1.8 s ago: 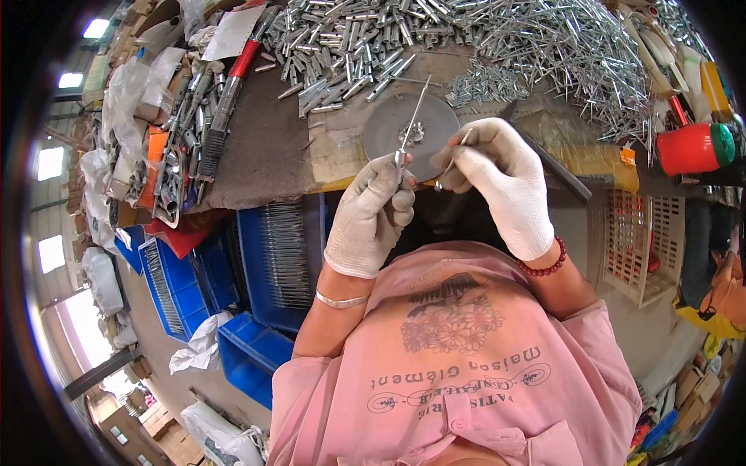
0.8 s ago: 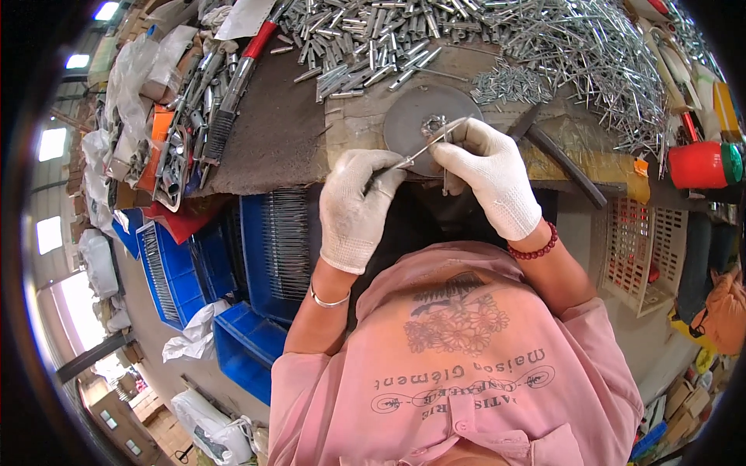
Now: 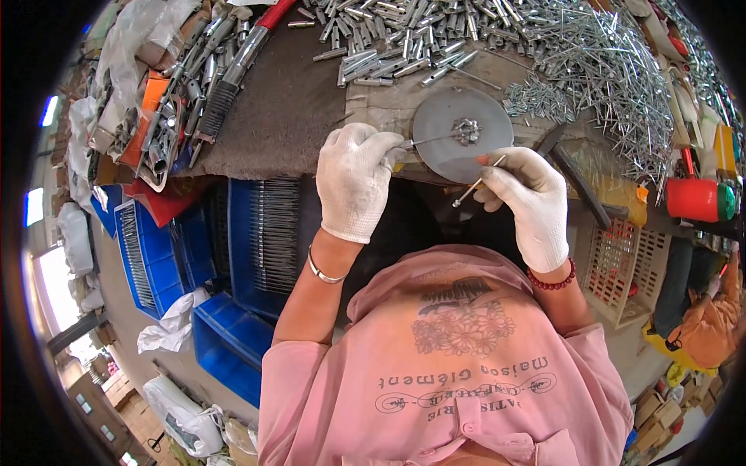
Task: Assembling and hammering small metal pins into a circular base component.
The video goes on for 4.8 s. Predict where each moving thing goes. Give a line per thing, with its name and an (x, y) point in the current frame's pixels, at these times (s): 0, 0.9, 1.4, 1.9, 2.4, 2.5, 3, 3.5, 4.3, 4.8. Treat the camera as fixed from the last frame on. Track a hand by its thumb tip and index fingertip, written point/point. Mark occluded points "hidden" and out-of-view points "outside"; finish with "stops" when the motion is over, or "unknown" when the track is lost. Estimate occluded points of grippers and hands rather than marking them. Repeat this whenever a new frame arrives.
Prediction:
hammer with dark handle: (574, 177) (574, 177) (569, 165) (564, 164) (486, 146) (477, 146) (477, 127) (477, 128) (475, 126) (458, 118)
thin metal pin: (478, 182) (375, 170) (377, 122) (386, 129) (383, 127) (384, 129) (385, 126) (382, 127) (384, 128) (393, 131)
left hand: (392, 154)/(396, 143) (392, 175)/(392, 168) (395, 136)/(390, 131) (399, 139)/(398, 137) (397, 140)/(397, 138) (397, 141)/(396, 139) (396, 137)/(397, 133) (395, 139)/(396, 136) (399, 140)/(397, 140) (407, 140)/(401, 138)
right hand: (486, 171)/(480, 161) (455, 202)/(454, 186) (575, 177)/(578, 156) (560, 186)/(566, 158) (482, 164)/(490, 140) (476, 161)/(485, 143) (475, 139)/(486, 125) (474, 142)/(483, 125) (474, 141)/(482, 124) (476, 141)/(462, 99)

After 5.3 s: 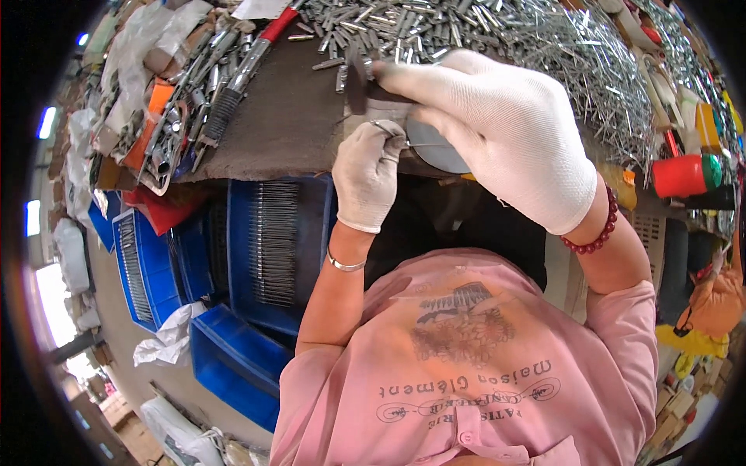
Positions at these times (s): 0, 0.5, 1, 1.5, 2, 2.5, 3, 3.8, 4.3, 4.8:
hammer with dark handle: (385, 89) (447, 97) (462, 148) (461, 124) (465, 118) (465, 119) (445, 98) (378, 96) (527, 119) (564, 148)
thin metal pin: (388, 130) (377, 131) (375, 131) (373, 119) (371, 125) (376, 128) (379, 126) (387, 129) (370, 125) hidden
left hand: (402, 137)/(398, 137) (394, 142)/(390, 140) (394, 141)/(390, 138) (392, 131)/(386, 129) (390, 134)/(383, 132) (392, 136)/(387, 135) (395, 131)/(387, 135) (399, 137)/(394, 137) (391, 135)/(387, 134) (446, 219)/(446, 215)
right hand: (429, 114)/(398, 87) (464, 111)/(441, 82) (459, 161)/(471, 147) (460, 136)/(471, 122) (459, 137)/(468, 123) (465, 137)/(469, 124) (471, 121)/(448, 85) (440, 117)/(393, 89) (535, 135)/(530, 112) (470, 212)/(459, 202)

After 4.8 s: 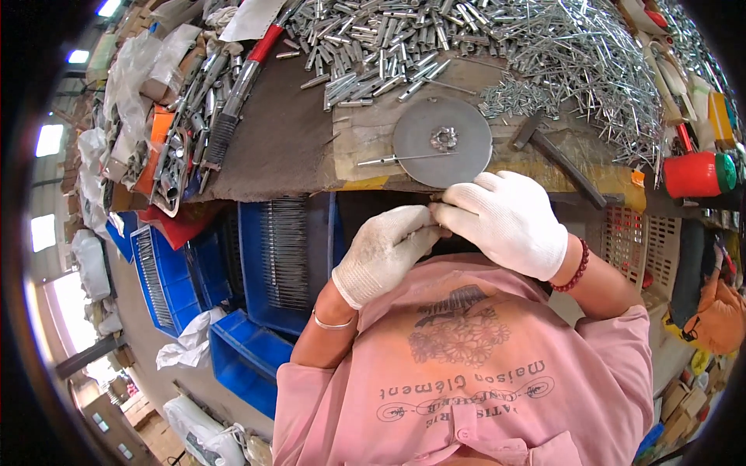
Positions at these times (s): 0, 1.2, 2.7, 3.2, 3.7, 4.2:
metal rod with sleeve end: (404, 158) (398, 134) (414, 159) (434, 160) (435, 153) (261, 238)
thin metal pin: hidden (415, 159) (487, 167) (469, 150) (452, 135) (478, 133)
left hand: (436, 235)/(437, 230) (379, 155)/(403, 154) (412, 167)/(411, 156) (422, 172)/(418, 159) (417, 169)/(416, 160) (250, 245)/(251, 225)
right hand: (459, 229)/(447, 220) (452, 175)/(439, 161) (500, 185)/(496, 175) (475, 165)/(473, 156) (476, 150)/(474, 139) (497, 137)/(498, 130)

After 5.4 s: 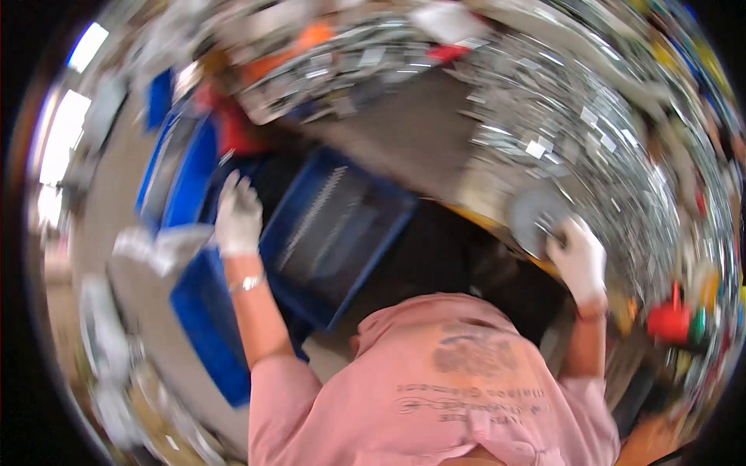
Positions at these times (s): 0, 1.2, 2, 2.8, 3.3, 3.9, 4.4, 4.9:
short metal sleeve: hidden (501, 192) (514, 188) (517, 192) (519, 196) (522, 219) (515, 223) (516, 224)
thin metal rod: hidden hidden hidden hidden hidden (596, 249) (535, 238) (534, 235)
left hand: (235, 193)/(241, 181) (499, 196)/(502, 189) (507, 193)/(514, 186) (511, 197)/(515, 188) (510, 200)/(516, 191) (511, 222)/(522, 216) (510, 226)/(515, 219) (509, 228)/(516, 221)
right hand: (554, 238)/(559, 235) (557, 249)/(563, 246) (605, 255)/(608, 255) (540, 175)/(538, 167) (525, 172)/(521, 168) (598, 255)/(601, 253) (548, 247)/(551, 246) (551, 251)/(549, 246)

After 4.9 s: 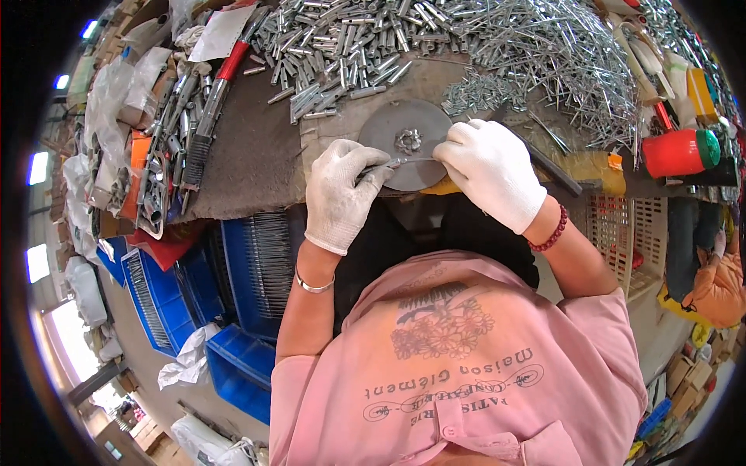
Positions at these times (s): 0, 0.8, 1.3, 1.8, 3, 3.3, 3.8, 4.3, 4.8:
hammer with dark handle: (543, 161) (543, 161) (543, 161) (543, 161) (514, 130) (508, 132) (422, 149) (457, 130) (457, 130)
thin metal rod: (420, 160) (425, 163) (429, 160) (417, 160) (425, 161) (429, 159) (419, 160) (417, 187) (407, 211)
left hand: (385, 173)/(383, 162) (389, 173)/(383, 167) (389, 173)/(384, 167) (386, 173)/(384, 167) (388, 173)/(384, 166) (389, 172)/(384, 164) (391, 176)/(385, 166) (387, 179)/(383, 165) (398, 198)/(375, 167)
right hand: (453, 164)/(446, 159) (510, 142)/(510, 122) (478, 113)/(476, 110) (436, 149)/(437, 141) (521, 141)/(517, 120) (516, 147)/(511, 123) (455, 167)/(432, 147) (437, 200)/(442, 191) (422, 231)/(416, 217)

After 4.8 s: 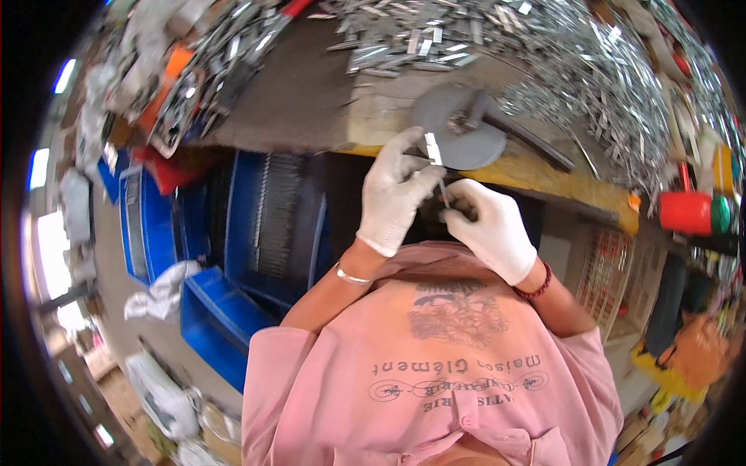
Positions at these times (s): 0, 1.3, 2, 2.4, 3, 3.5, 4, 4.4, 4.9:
short metal sleeve: hidden hidden (395, 81) (436, 135) (444, 143) (444, 145) (443, 145) (437, 148) (445, 145)
thin metal rod: (584, 156) (584, 156) (584, 156) (577, 140) (481, 152) (468, 148) (460, 147) (476, 151) (477, 150)
left hand: (438, 174)/(422, 140) (231, 195)/(229, 195) (394, 85)/(386, 79) (425, 136)/(420, 129) (441, 152)/(438, 143) stops
right hand: (453, 214)/(450, 199) (507, 166)/(499, 151) (545, 180)/(546, 171) (584, 146)/(587, 144) (502, 157)/(498, 150) (488, 157)/(488, 155) (473, 160)/(468, 154) (585, 156)/(586, 151) (507, 135)/(500, 118)

